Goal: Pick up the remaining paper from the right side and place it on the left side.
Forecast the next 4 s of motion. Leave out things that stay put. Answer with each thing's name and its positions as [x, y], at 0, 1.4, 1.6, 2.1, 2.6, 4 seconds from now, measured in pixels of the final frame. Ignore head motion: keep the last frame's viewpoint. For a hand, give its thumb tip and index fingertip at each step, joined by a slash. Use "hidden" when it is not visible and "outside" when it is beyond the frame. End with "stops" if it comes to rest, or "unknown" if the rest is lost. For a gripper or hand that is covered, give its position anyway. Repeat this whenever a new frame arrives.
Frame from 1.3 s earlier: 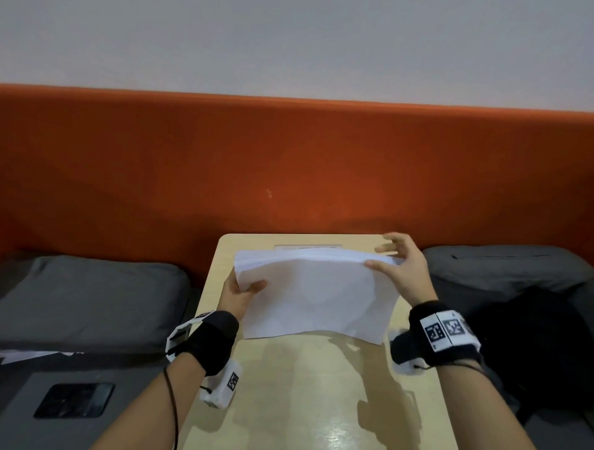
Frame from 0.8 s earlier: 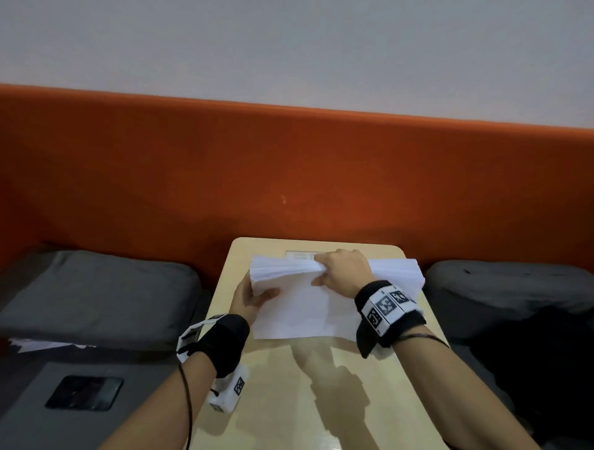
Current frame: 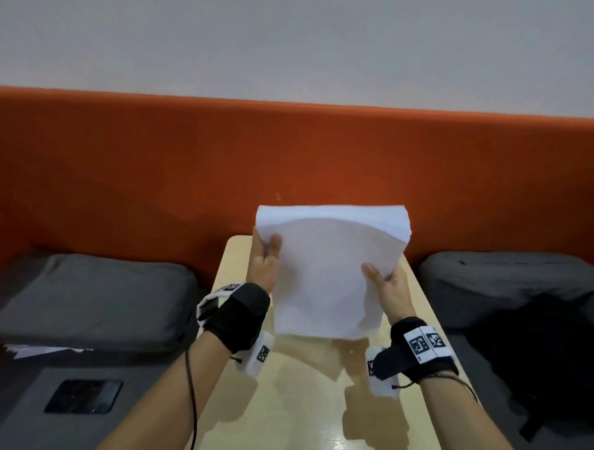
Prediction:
stack of white paper: [329, 271] [330, 309] [330, 312] [344, 310] [370, 262] [363, 272]
left hand: [276, 234]/[272, 218] [299, 312]/[277, 308] [300, 315]/[281, 311] [318, 311]/[305, 307] [342, 267]/[328, 256] [339, 291]/[321, 285]
right hand: [361, 264]/[368, 252] [365, 323]/[381, 326] [364, 330]/[380, 331] [378, 320]/[389, 316] [403, 278]/[409, 269] [395, 286]/[405, 288]

